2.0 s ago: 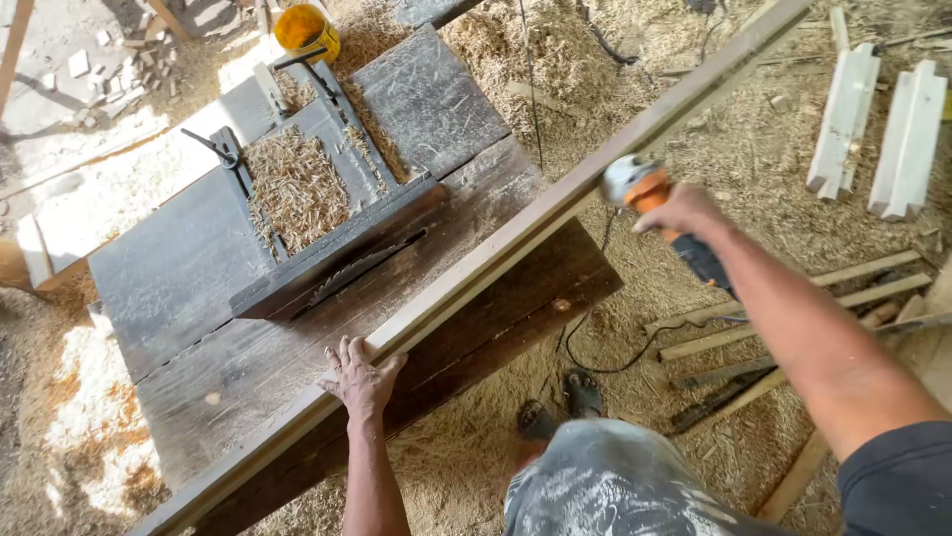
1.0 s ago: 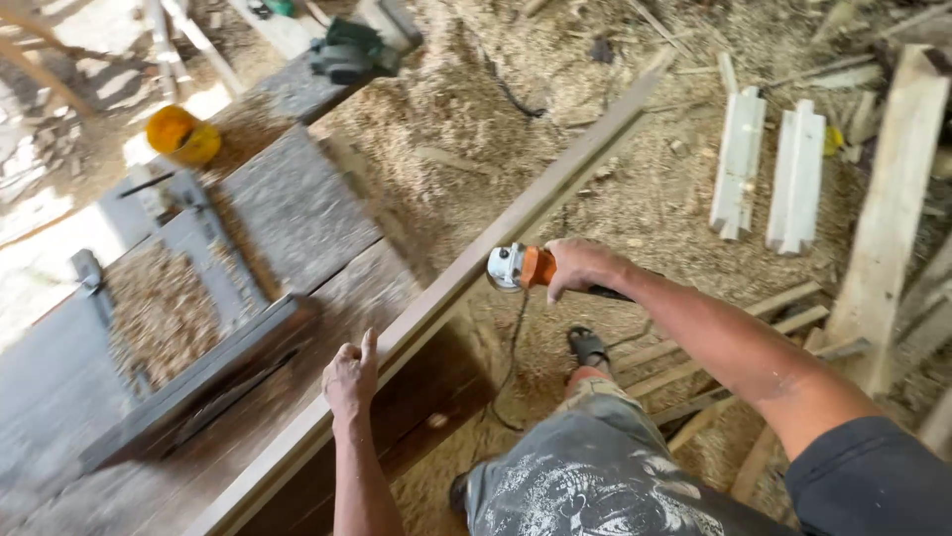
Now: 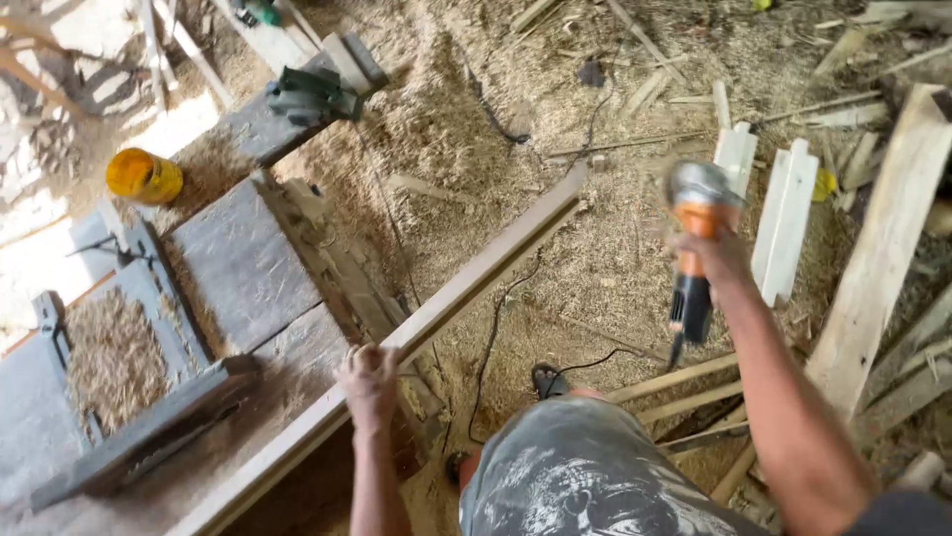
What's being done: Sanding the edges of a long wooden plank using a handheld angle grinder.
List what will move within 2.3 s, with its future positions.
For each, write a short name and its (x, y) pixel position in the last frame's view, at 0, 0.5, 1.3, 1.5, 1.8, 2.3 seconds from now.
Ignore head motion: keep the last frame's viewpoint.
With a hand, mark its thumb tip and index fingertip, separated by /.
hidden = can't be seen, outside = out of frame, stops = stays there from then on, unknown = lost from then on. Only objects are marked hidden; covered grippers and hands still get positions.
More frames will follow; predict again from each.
orange and black angle grinder: (696, 246) (608, 349) (574, 358) (540, 348) (528, 245) (632, 73)
long rebated wooden plank with notched end: (357, 384) (283, 433) (283, 433) (283, 433) (283, 433) (356, 438)
left hand: (394, 350)/(382, 353) (576, 401)/(594, 368) (452, 484)/(448, 408) (496, 454)/(476, 400) (516, 320)/(518, 306) (493, 201)/(501, 220)
right hand: (671, 242)/(685, 224) (619, 319)/(607, 327) (559, 345)/(571, 334) (545, 320)/(551, 315) (539, 228)/(529, 234) (619, 104)/(624, 88)

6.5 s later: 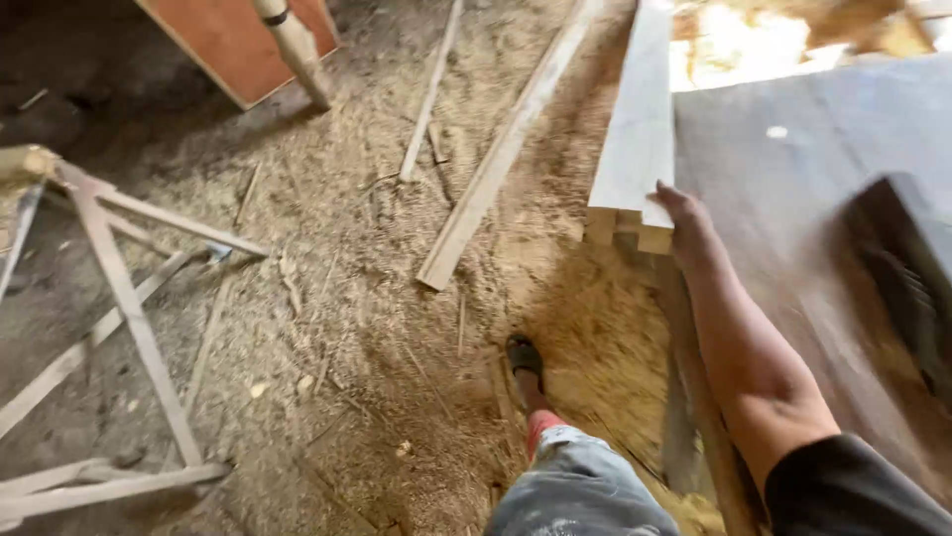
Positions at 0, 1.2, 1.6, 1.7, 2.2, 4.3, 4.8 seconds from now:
long rebated wooden plank with notched end: (640, 104) (551, 179) stops
long rebated wooden plank with square end: (513, 134) (513, 134) (513, 134) (513, 134) (513, 134) (395, 206) (378, 176)
right hand: (658, 187)/(647, 196) (554, 378)/(562, 403) (492, 425)/(490, 453) (484, 418)/(481, 442) (402, 364)/(395, 379) (350, 354)/(373, 374) (300, 346)/(313, 353)

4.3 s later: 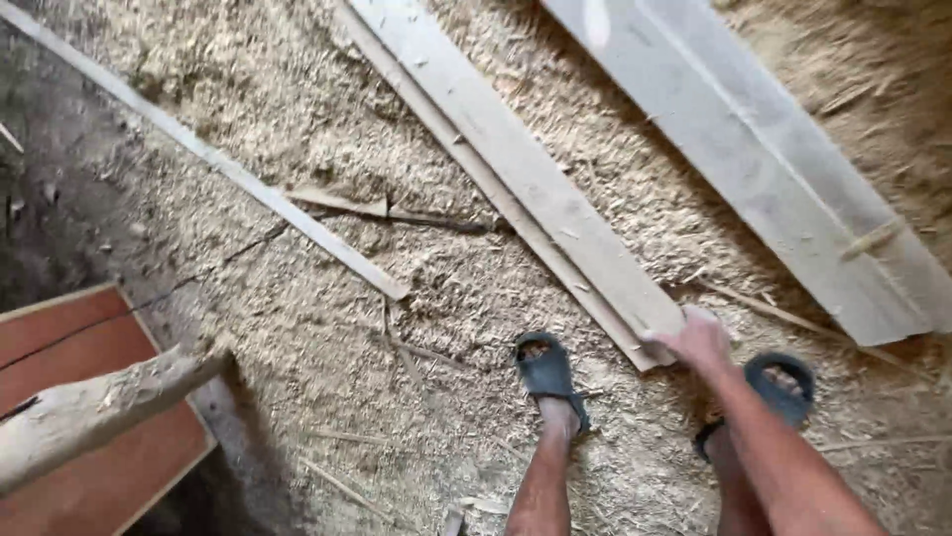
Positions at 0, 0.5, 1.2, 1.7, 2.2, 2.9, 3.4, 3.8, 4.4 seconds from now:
long rebated wooden plank with square end: (476, 134) (405, 130) outside hidden hidden hidden hidden hidden hidden
right hand: (643, 346)/(675, 323) (596, 410)/(597, 388) outside unknown

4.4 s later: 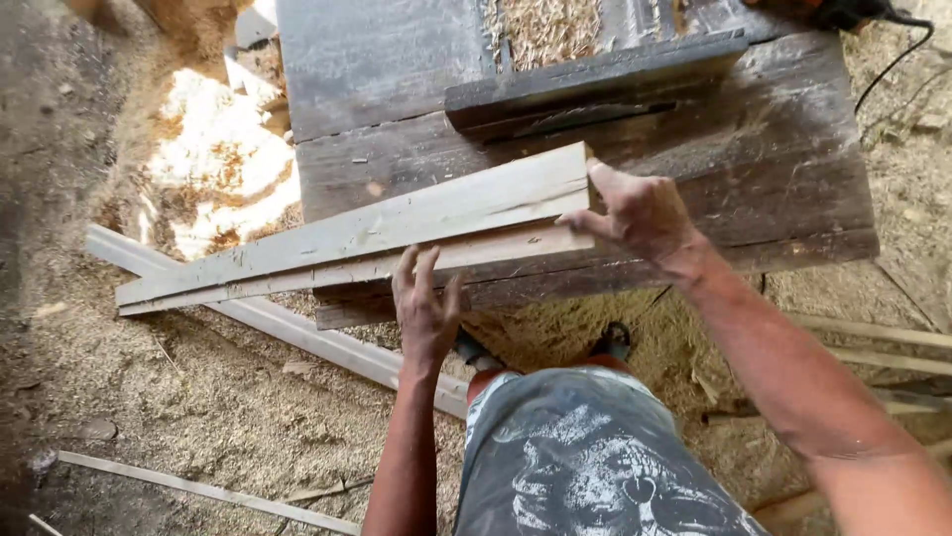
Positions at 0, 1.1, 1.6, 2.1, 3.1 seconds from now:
long rebated wooden plank with square end: (372, 238) (402, 228) (350, 225) (319, 223) (429, 263)
left hand: (459, 282)/(436, 255) (487, 372)/(465, 364) (446, 273)/(427, 268) (414, 225)/(428, 224) (644, 270)/(641, 274)
right hand: (570, 221)/(597, 187) (663, 135)/(649, 139) (542, 128)/(552, 126) (453, 160)/(488, 152) (726, 212)/(710, 214)

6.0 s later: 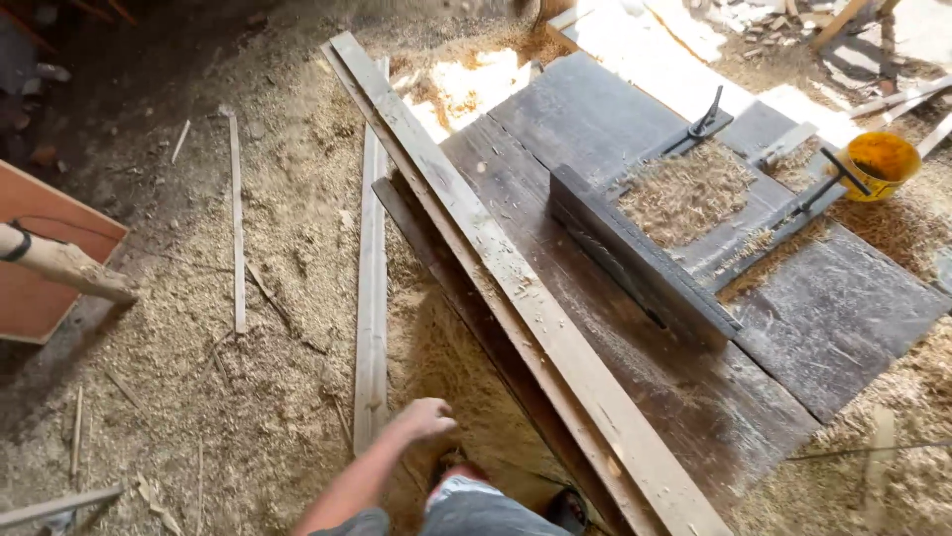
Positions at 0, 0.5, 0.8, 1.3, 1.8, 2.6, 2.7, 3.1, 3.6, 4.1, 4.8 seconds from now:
left hand: (457, 428)/(452, 417) outside/(574, 527) unknown

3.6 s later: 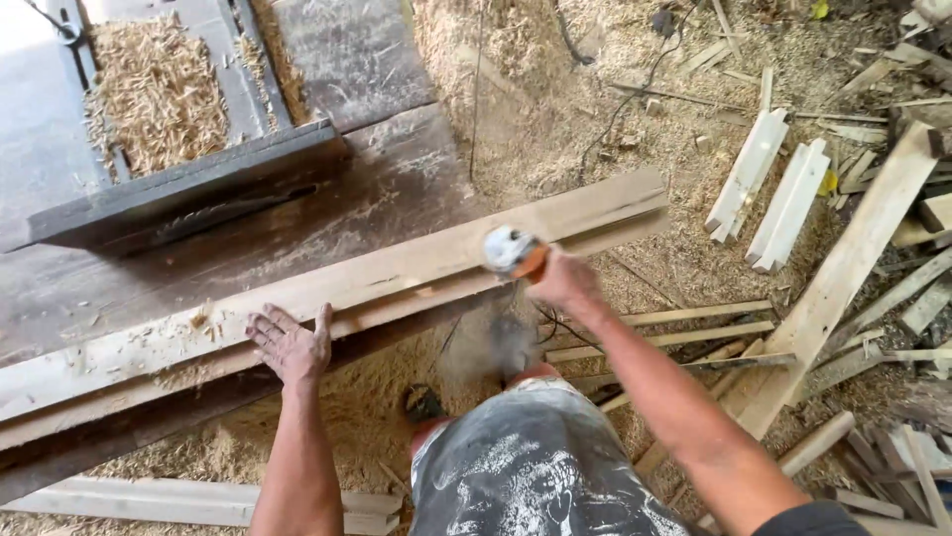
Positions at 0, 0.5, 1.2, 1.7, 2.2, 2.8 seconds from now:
orange and black angle grinder: (533, 264) (663, 245) (654, 242) (443, 284) (618, 223) (695, 226)
left hand: (327, 302)/(262, 301) (327, 312)/(255, 316) (328, 312)/(254, 316) (314, 309)/(259, 307) (313, 308)/(260, 306) (308, 317)/(251, 317)
right hand: (526, 285)/(542, 252) (645, 261)/(669, 246) (631, 253)/(652, 245) (448, 307)/(460, 283) (597, 244)/(621, 225) (672, 235)/(698, 224)

